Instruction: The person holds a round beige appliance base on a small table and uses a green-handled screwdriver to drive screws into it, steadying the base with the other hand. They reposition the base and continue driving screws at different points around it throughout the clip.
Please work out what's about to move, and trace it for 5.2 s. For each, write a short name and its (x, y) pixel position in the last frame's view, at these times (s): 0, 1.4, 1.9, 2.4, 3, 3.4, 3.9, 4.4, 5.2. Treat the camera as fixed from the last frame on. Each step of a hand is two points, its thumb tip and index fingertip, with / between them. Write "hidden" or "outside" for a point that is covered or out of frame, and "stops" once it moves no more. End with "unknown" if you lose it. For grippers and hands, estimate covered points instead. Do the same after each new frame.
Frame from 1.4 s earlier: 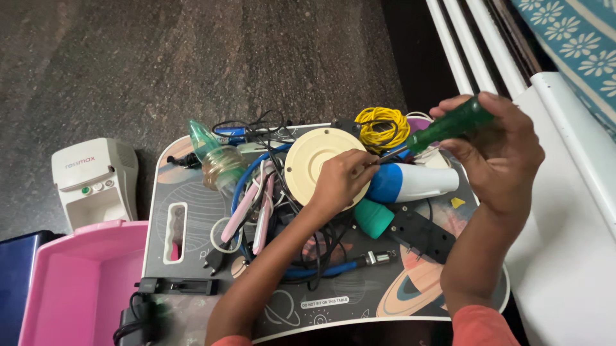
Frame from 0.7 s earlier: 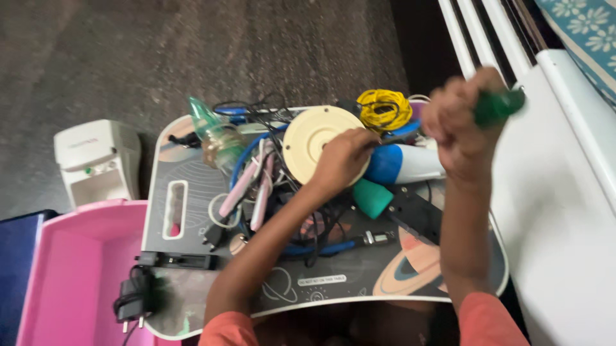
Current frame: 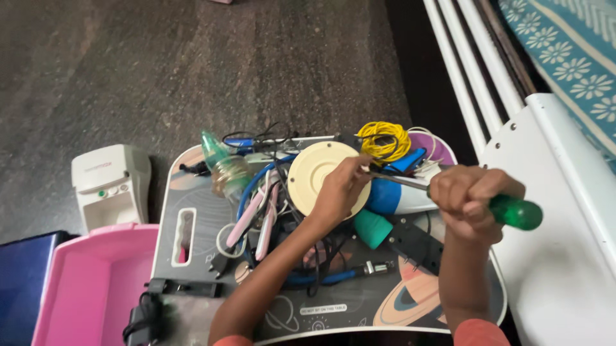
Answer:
green-handled screwdriver: (493, 206) (440, 158) (428, 162) (446, 136) (429, 134) (442, 132) (433, 138) (434, 122) (439, 162)
left hand: (372, 180)/(369, 165) (362, 181)/(361, 174) (367, 188)/(364, 182) (368, 186)/(365, 176) (377, 186)/(368, 181) (371, 182)/(362, 178) (367, 181)/(363, 177) (367, 184)/(367, 175) (369, 187)/(358, 182)
right hand: (465, 205)/(475, 203) (417, 166)/(451, 141) (404, 171)/(422, 148) (426, 146)/(442, 129) (402, 144)/(426, 119) (410, 136)/(437, 107) (408, 161)/(427, 102) (400, 140)/(431, 101) (413, 184)/(406, 133)

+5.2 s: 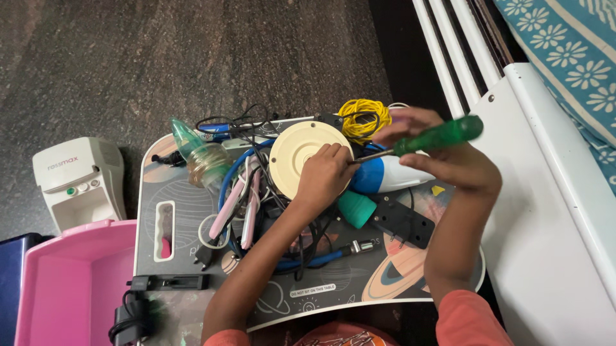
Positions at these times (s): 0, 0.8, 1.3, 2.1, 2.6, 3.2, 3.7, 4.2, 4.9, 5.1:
green-handled screwdriver: (425, 140) (426, 163) (418, 151) (412, 147) (413, 147) (421, 157) (414, 123) (412, 133) (403, 110) (403, 110)
left hand: (357, 168)/(346, 164) (357, 170)/(350, 165) (354, 168)/(345, 163) (357, 168)/(350, 164) (355, 167)/(354, 159) (354, 167)/(355, 155) stops
right hand: (400, 164)/(392, 112) (404, 180)/(396, 159) (391, 171)/(391, 150) (383, 174)/(392, 143) (377, 174)/(395, 140) (412, 171)/(399, 150) (380, 151)/(402, 122) (401, 158)/(391, 127) (378, 139)/(394, 110) (377, 140)/(388, 104)

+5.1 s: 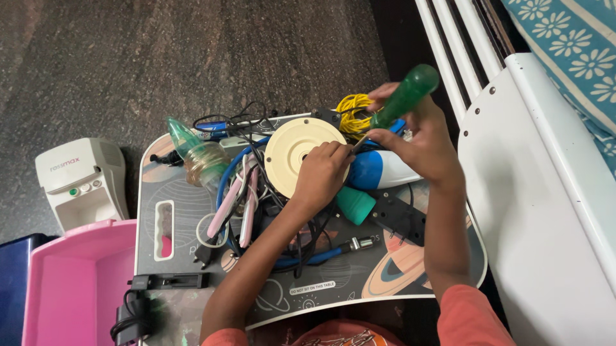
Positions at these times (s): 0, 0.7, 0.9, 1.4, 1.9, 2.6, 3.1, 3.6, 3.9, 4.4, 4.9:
green-handled screwdriver: (396, 106) (417, 103) (420, 101) (413, 102) (416, 118) (401, 103) (406, 116) (414, 109) (418, 122) (406, 110) (397, 124)
right hand: (369, 137)/(380, 100) (378, 118)/(402, 87) (384, 127)/(408, 69) (377, 128)/(406, 78) (404, 143)/(418, 77) (377, 136)/(396, 88) (390, 135)/(432, 78) (378, 133)/(413, 74) (401, 137)/(420, 76) (378, 129)/(407, 89) (370, 150)/(386, 105)

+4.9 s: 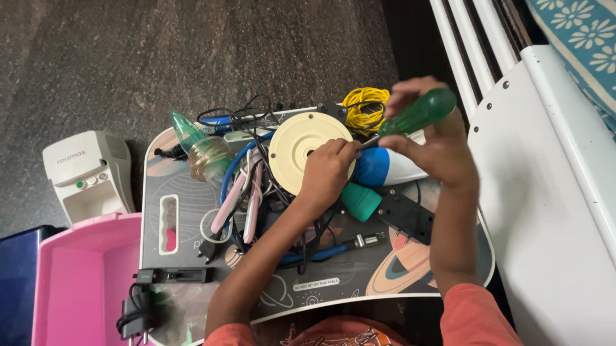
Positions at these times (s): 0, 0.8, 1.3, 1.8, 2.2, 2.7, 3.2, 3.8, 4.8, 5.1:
green-handled screwdriver: (407, 120) (426, 95) (392, 101) (420, 120) (431, 131) (409, 115) (418, 98) (417, 92) (432, 107) (399, 85)
right hand: (378, 147)/(396, 99) (379, 122)/(405, 104) (367, 129)/(378, 96) (417, 138)/(468, 40) (415, 155)/(449, 70) (381, 137)/(393, 103) (401, 128)/(402, 82) (381, 124)/(401, 85) (403, 133)/(430, 50) (375, 115)/(401, 64)

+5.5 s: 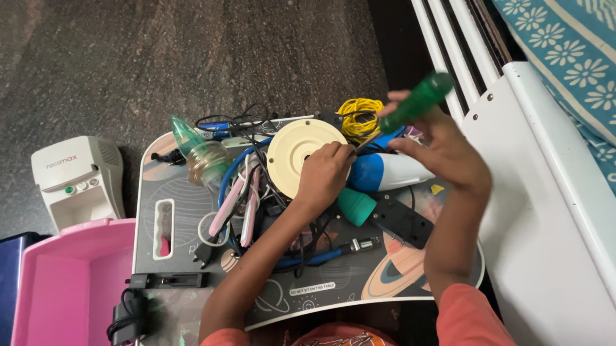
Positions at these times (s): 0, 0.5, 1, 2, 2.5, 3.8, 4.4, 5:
green-handled screwdriver: (405, 111) (419, 94) (411, 113) (406, 125) (404, 110) (397, 117) (402, 116) (412, 131)
right hand: (391, 144)/(392, 101) (401, 119)/(410, 90) (385, 142)/(393, 104) (393, 155)/(389, 117) (375, 138)/(391, 111) (386, 142)/(385, 121) (369, 147)/(392, 117) (386, 158)/(392, 132)

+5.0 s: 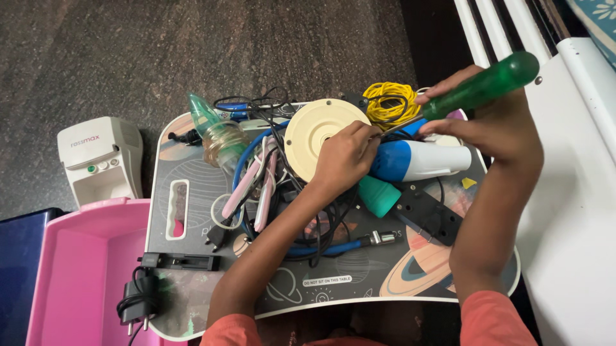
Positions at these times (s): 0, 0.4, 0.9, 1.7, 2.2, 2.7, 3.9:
green-handled screwdriver: (460, 97) (454, 92) (454, 77) (459, 97) (473, 105) (469, 94) (428, 79)
left hand: (378, 145)/(379, 136) (377, 142)/(378, 134) (377, 141)/(375, 132) (379, 148)/(379, 131) (379, 143)/(376, 136) (379, 142)/(378, 134) (332, 134)/(312, 87)
right hand: (423, 132)/(434, 99) (424, 135)/(431, 83) (420, 114)/(436, 88) (425, 125)/(446, 86) (434, 128)/(458, 64) (433, 117)/(512, 43) (404, 77)/(503, 54)

